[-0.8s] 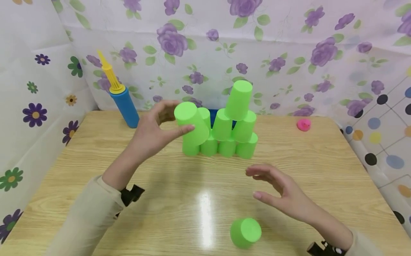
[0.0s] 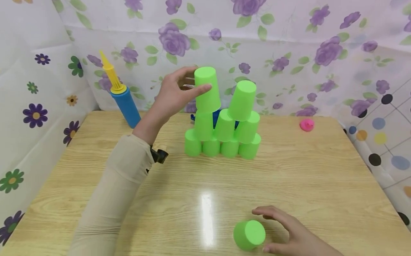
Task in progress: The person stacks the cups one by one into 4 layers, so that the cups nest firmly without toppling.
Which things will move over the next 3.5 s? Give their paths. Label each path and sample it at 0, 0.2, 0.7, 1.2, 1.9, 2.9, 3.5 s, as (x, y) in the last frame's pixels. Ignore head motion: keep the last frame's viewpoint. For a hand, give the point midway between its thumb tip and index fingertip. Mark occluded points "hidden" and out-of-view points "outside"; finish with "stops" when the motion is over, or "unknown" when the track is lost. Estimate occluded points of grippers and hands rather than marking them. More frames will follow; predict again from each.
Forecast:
green plastic cup: (207, 90) (213, 91) (214, 97) (215, 97) stops
green plastic cup: (249, 235) (249, 235) (249, 236) (248, 238) (248, 227) (263, 73) (239, 53)
left hand: (203, 79) (210, 81) (213, 88) (214, 90) (215, 93) (214, 97) (213, 99)
right hand: (255, 224) (253, 230) (252, 232) (247, 236) (245, 223) (261, 76) (237, 49)

